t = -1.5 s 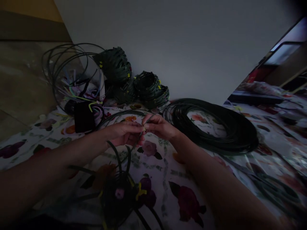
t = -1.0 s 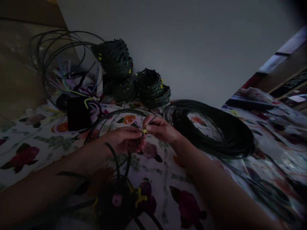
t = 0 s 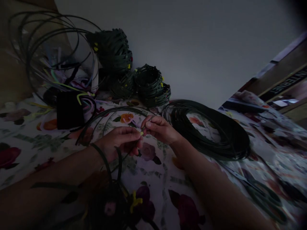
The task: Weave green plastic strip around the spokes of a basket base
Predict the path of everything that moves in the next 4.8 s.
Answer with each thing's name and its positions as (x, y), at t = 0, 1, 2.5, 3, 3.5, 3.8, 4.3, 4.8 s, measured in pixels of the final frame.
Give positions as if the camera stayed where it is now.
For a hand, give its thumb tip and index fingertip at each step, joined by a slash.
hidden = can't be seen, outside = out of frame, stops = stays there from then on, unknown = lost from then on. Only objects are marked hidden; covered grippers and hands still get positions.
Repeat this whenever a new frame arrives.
green woven basket base with spokes: (110, 208) (110, 208) (110, 203) (109, 201) (108, 200) (108, 200) (109, 193) (99, 193)
long green plastic strip: (152, 119) (147, 119) (151, 115) (160, 106) (162, 106) (162, 105) (153, 111) (144, 110)
small yellow twist tie: (142, 133) (139, 132) (134, 130) (133, 129) (133, 129) (132, 129) (132, 126) (135, 126)
left hand: (143, 135)/(140, 138) (139, 129)/(136, 133) (134, 129)/(131, 129) (135, 129)/(131, 128) unknown
right hand: (147, 124)/(144, 127) (142, 128)/(141, 130) (137, 130)/(138, 131) (136, 130)/(139, 132) (136, 130)/(138, 132) (135, 131)/(138, 133) (135, 129)/(137, 130) (138, 126)/(139, 129)

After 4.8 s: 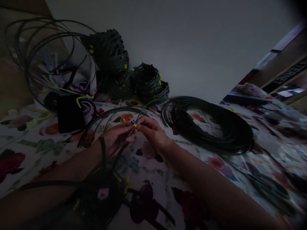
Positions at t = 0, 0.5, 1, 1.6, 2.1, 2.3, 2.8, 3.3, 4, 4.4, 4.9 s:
green woven basket base with spokes: (103, 194) (98, 193) (98, 190) (98, 190) (97, 192) (96, 193) (97, 192) (96, 194) stops
long green plastic strip: (143, 109) (144, 110) (143, 111) (145, 114) (146, 114) (147, 114) (147, 114) (147, 114) (147, 115) (147, 115) (152, 109)
left hand: (135, 127)/(135, 127) (134, 124)/(132, 133) (134, 124)/(133, 127) (135, 128)/(134, 131) (137, 129)/(135, 133) (137, 128)/(133, 135) (137, 127)/(135, 134) (136, 127)/(135, 135) (136, 127)/(135, 134) (136, 127)/(136, 134) (136, 131)/(133, 139)
right hand: (137, 126)/(139, 128) (136, 126)/(135, 125) (136, 128)/(136, 128) (137, 125)/(138, 125) (141, 124)/(137, 120) (142, 123)/(139, 121) (141, 121)/(140, 124) (139, 123)/(140, 127) (138, 124)/(140, 130) (138, 124)/(140, 129) (137, 130)/(132, 125)

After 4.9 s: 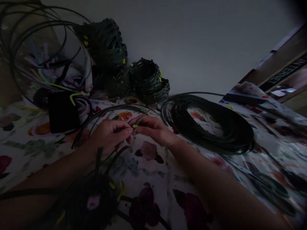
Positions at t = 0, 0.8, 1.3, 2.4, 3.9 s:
green woven basket base with spokes: (93, 203) (97, 201) (97, 203) (113, 200) (118, 205)
long green plastic strip: (153, 107) (169, 80) (170, 91) (140, 66) (142, 100)
small yellow twist tie: (134, 127) (135, 124) (137, 127) (131, 120) hidden
left hand: (135, 131)/(132, 139) (135, 126)/(135, 133) (135, 129)/(133, 137) (132, 123)/(131, 129) (65, 104)/(50, 99)
right hand: (137, 130)/(131, 124) (137, 124)/(138, 128) (138, 128)/(139, 128) (136, 124)/(134, 123) (132, 130)/(136, 131)

